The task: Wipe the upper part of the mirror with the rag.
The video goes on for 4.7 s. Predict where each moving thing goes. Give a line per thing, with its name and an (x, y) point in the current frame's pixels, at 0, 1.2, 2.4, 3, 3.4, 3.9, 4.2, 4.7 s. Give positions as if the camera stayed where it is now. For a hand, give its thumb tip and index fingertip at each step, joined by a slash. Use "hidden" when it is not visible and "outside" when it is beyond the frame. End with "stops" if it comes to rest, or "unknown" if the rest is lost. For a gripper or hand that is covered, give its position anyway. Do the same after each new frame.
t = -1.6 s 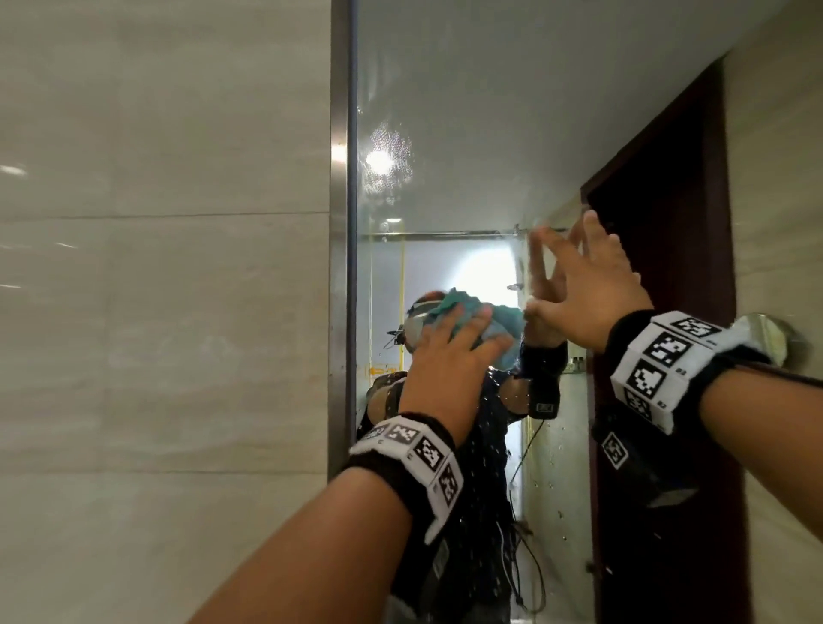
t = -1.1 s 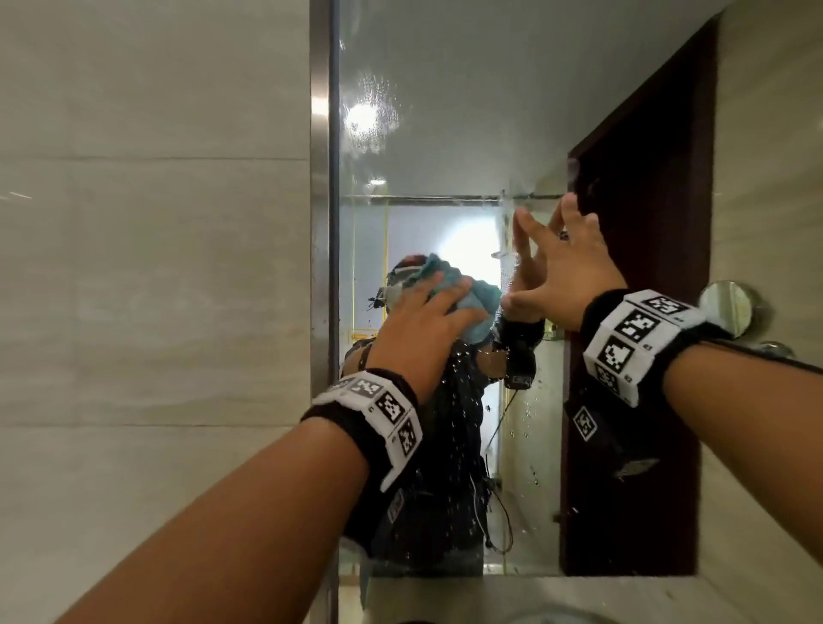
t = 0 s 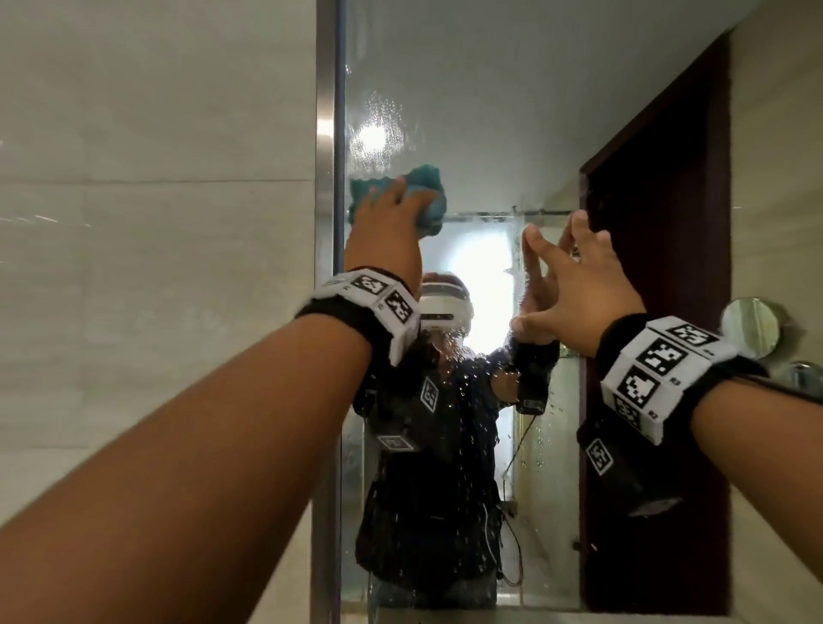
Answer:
blue cleaning rag: (401, 196) (423, 333) (464, 183) (508, 215) (513, 213) (410, 269) (444, 347) (453, 334)
left hand: (410, 236)/(431, 192) (439, 387)/(457, 360) (477, 217)/(493, 195) (516, 262)/(539, 229) (538, 250)/(547, 225) (435, 319)/(442, 295) (437, 413)/(465, 374) (462, 389)/(491, 352)
right hand: (513, 327)/(533, 223) (485, 327)/(506, 236) (562, 334)/(598, 236) (564, 333)/(598, 235) (563, 337)/(596, 237) (497, 346)/(524, 244) (483, 359)/(516, 251) (490, 360)/(517, 252)

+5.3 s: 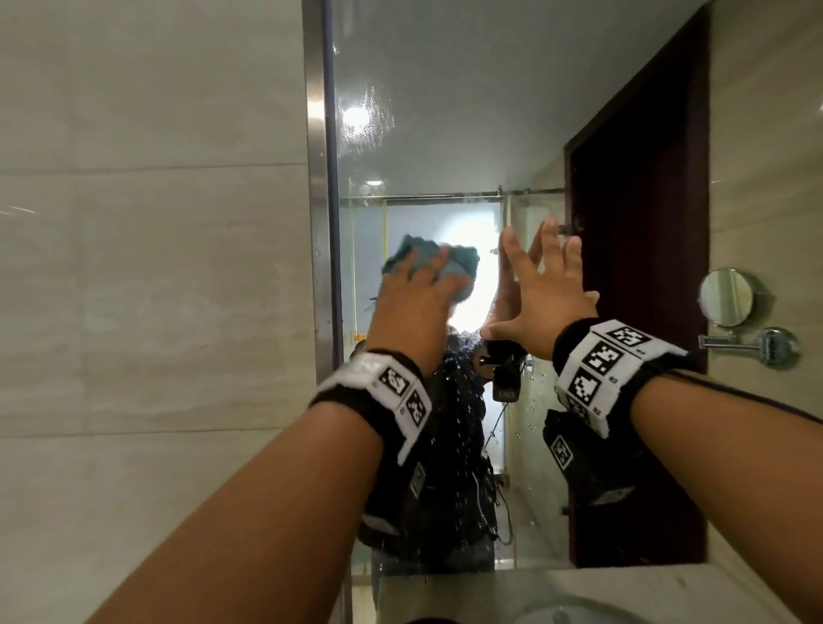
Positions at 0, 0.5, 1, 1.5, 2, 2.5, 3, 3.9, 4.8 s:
blue cleaning rag: (432, 264) (417, 229) (384, 252) (383, 263) (380, 281) (380, 266) (391, 237) (493, 271) (503, 242)
left hand: (449, 299)/(467, 267) (446, 268)/(456, 242) (406, 287)/(419, 262) (403, 295)/(410, 269) (400, 320)/(404, 288) (406, 302)/(410, 278) (415, 267)/(421, 242) (507, 305)/(525, 284) (510, 284)/(540, 249)
right hand: (482, 335)/(508, 229) (479, 335)/(507, 228) (480, 350)/(480, 256) (476, 354)/(481, 257) (475, 356)/(481, 258) (476, 355)/(480, 259) (479, 353)/(481, 259) (538, 363)/(561, 249) (543, 359)/(560, 251)

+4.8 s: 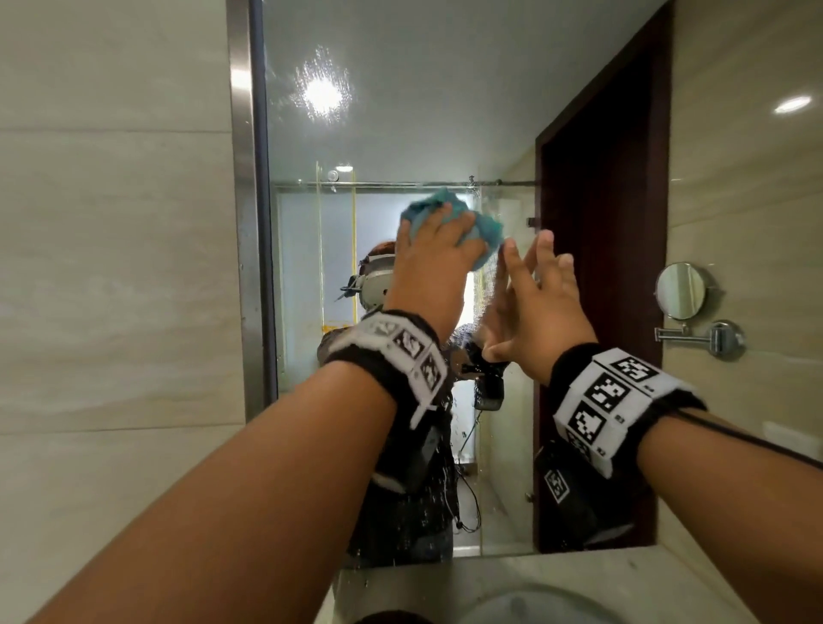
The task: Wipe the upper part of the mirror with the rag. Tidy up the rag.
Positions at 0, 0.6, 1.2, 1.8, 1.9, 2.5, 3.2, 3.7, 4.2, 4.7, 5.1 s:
blue cleaning rag: (451, 226) (337, 285) (358, 242) (383, 329) (385, 369) (326, 345) (345, 284) (396, 257) (449, 275) (470, 271) (458, 426)
left hand: (458, 271)/(489, 235) (356, 337)/(367, 303) (378, 292)/(389, 258) (393, 387)/(412, 350) (392, 428)/(418, 391) (336, 395)/(355, 355) (373, 333)/(379, 291) (419, 311)/(432, 268) (454, 326)/(485, 277) (470, 327)/(511, 274) (454, 477)/(491, 448)
right hand: (491, 351)/(509, 238) (432, 367)/(451, 257) (429, 378)/(450, 260) (433, 385)/(450, 263) (431, 382)/(449, 261) (433, 390)/(448, 262) (475, 407)/(498, 284) (476, 404)/(499, 285) (509, 423)/(529, 290) stops

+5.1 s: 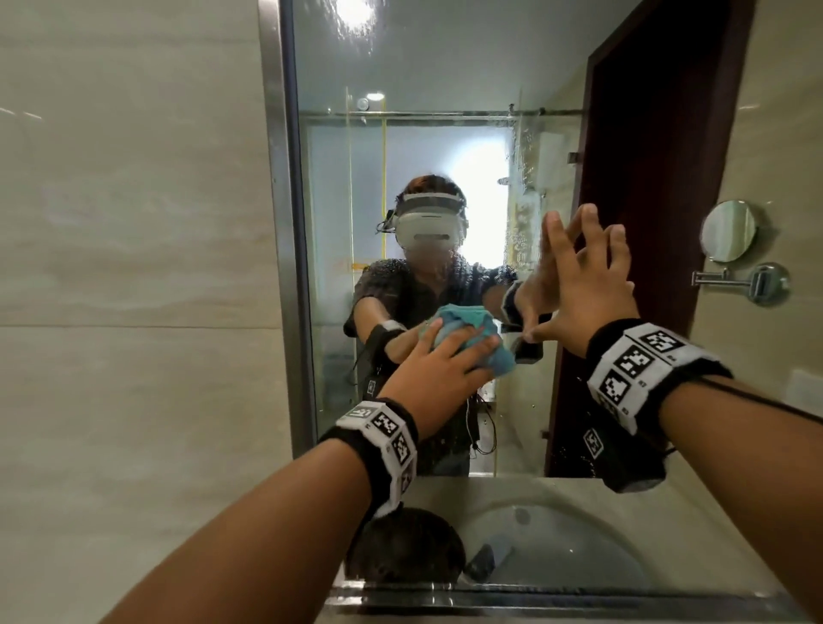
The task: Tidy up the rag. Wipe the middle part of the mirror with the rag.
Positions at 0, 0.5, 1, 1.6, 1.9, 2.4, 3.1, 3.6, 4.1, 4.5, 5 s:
blue cleaning rag: (472, 340) (444, 385) (431, 431) (440, 448) (443, 469) (458, 496) (435, 485) (437, 443) (424, 417) (442, 343) (424, 296)
left hand: (465, 383)/(501, 361) (444, 412)/(449, 357) (423, 444)/(415, 387) (435, 463)/(439, 409) (433, 453)/(410, 441) (402, 415)/(377, 406) (427, 449)/(420, 399) (429, 456)/(430, 411) (412, 408)/(405, 385) (430, 346)/(421, 315) (417, 291)/(402, 278)
right hand: (522, 337)/(552, 210) (494, 394)/(477, 338) (454, 436)/(465, 418) (466, 439)/(453, 410) (453, 451)/(444, 409) (462, 444)/(447, 426) (449, 438)/(463, 435) (438, 420)/(437, 398) (425, 383)/(428, 381) (439, 340)/(449, 319) (397, 353)/(425, 257)

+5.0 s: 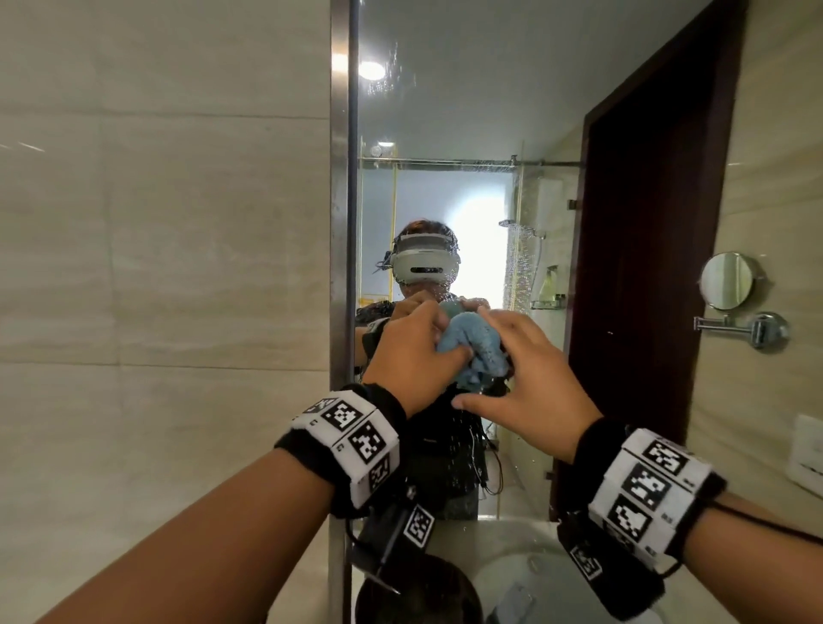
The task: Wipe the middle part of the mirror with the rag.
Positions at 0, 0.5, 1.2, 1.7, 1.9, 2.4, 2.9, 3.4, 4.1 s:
blue cleaning rag: (473, 347) (491, 287) (475, 284) (459, 315) (490, 216) (490, 237) (512, 326) (523, 367) (487, 335)
left hand: (466, 342)/(451, 330) (452, 305)/(448, 271) (450, 329)/(438, 218) (451, 329)/(438, 219) (450, 332)/(437, 220) (448, 332)/(436, 221) (450, 333)/(438, 220) (450, 335)/(438, 221) (384, 383)/(385, 268)
right hand: (451, 401)/(473, 311) (500, 296)/(482, 264) (470, 313)/(463, 284) (473, 358)/(444, 324) (502, 208)/(489, 195) (503, 243)/(485, 220) (524, 325)/(502, 298) (529, 372)/(509, 350) (478, 332)/(471, 305)

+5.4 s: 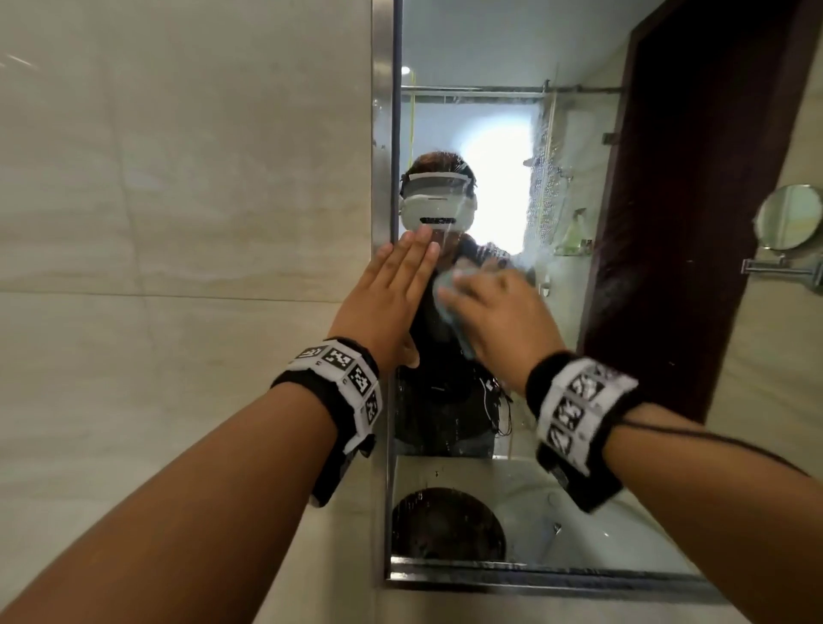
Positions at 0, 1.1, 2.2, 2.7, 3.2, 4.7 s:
blue cleaning rag: (457, 305) (471, 328) (469, 294) (483, 291) (517, 288) (525, 315)
left hand: (423, 354)/(431, 239) (421, 358)/(431, 241) (421, 358)/(431, 242) (420, 358)/(431, 241) (444, 400)/(458, 282) (442, 402)/(455, 292)
right hand: (466, 318)/(442, 288) (462, 332)/(451, 317) (471, 314)/(457, 287) (486, 298)/(480, 268) (526, 286)/(516, 252) (531, 321)/(519, 289)

